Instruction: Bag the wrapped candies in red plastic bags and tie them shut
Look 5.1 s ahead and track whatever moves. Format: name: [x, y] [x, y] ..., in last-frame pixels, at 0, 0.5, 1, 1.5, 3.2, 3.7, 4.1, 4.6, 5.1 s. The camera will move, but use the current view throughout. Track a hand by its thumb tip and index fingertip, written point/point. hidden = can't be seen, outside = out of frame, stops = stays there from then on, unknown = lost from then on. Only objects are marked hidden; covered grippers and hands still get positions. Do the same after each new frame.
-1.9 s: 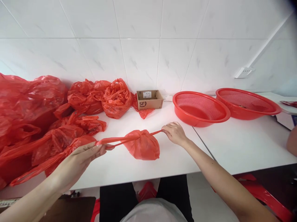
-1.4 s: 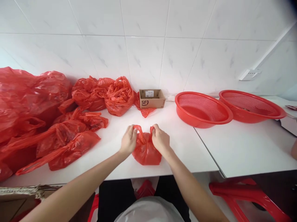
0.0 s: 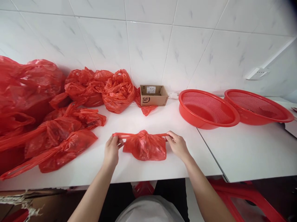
red plastic bag of candies: [146, 146] [149, 150] [74, 113] [75, 125] [53, 136] stops
left hand: [120, 136]/[122, 141] [145, 153]/[149, 141] [66, 112]/[61, 110] [75, 133]/[68, 126] outside outside outside outside unknown
right hand: [167, 136]/[165, 140] [163, 133]/[158, 135] [152, 146]/[150, 146] [98, 144]/[100, 144] unknown

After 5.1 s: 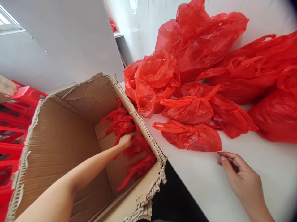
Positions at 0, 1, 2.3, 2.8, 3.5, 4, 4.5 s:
red plastic bag of candies: [194, 137] [194, 137] [136, 155] hidden hidden hidden hidden

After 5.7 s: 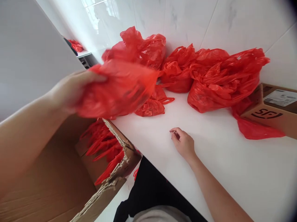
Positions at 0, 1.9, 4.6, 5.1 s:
red plastic bag of candies: [150, 109] [71, 164] hidden hidden
red plastic bag of candies: [160, 95] [155, 107] hidden hidden
left hand: [110, 80]/[117, 81] [69, 143]/[80, 140] unknown
right hand: [173, 134]/[170, 133] [161, 97]/[164, 95] [111, 133]/[105, 127] [194, 147]/[193, 138]

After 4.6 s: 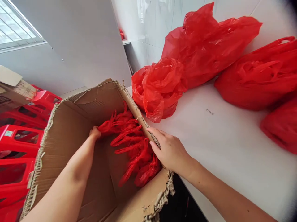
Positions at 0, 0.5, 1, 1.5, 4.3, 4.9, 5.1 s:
right hand: [152, 141]/[146, 129] outside unknown

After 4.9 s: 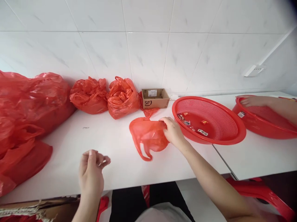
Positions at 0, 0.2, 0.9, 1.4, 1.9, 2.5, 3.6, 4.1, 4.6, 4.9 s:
red plastic colander: [208, 120] [208, 120] [208, 120] [208, 120] [208, 120] [199, 95] [169, 101] [175, 98] [221, 120] [244, 130]
red plastic bag of candies: [148, 136] [144, 143] [148, 137] [153, 146] [165, 177] [179, 155] [169, 143] [166, 143] [155, 144] [154, 145]
bunch of wrapped candies: [191, 123] [191, 123] [191, 123] [191, 123] [191, 123] [178, 114] [156, 124] [150, 133] [144, 142] [146, 145]
left hand: [105, 151]/[105, 153] [145, 141]/[144, 136] [124, 139]/[121, 139] [129, 159]/[131, 153] [134, 168]/[141, 155] [152, 133]/[157, 132] [140, 131]/[137, 142] [144, 124]/[143, 120] [132, 129]/[126, 119] [128, 135]/[124, 136]
right hand: [166, 129]/[158, 123] [154, 139]/[148, 133] [181, 143]/[167, 134] [186, 150]/[171, 136] [239, 131]/[238, 132] [226, 132]/[221, 130] [195, 135]/[193, 134] [198, 127]/[193, 127] [240, 142]/[237, 144] [266, 150]/[248, 158]

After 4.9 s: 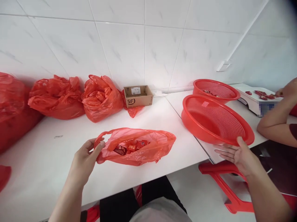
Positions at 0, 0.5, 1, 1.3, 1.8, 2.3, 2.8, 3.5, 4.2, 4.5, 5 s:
red plastic colander: [217, 121] [226, 123] stops
red plastic bag of candies: [137, 147] [139, 151] [136, 143] [136, 170] [127, 165] [124, 156] [125, 151] [118, 137] [130, 144] [129, 142] [96, 145]
bunch of wrapped candies: [131, 147] [144, 148] [136, 156] [130, 163] hidden hidden hidden hidden hidden hidden hidden
left hand: [106, 141]/[104, 141] [96, 149]/[103, 152] [68, 134]/[80, 134] [63, 132]/[74, 138] [31, 137]/[43, 143] [21, 139]/[31, 146] [129, 132]/[129, 115] [126, 119]/[127, 122] [104, 147]/[110, 147] [110, 146]/[114, 140] [90, 135]/[87, 141]
right hand: [234, 135]/[222, 145] [164, 155]/[170, 153] unknown

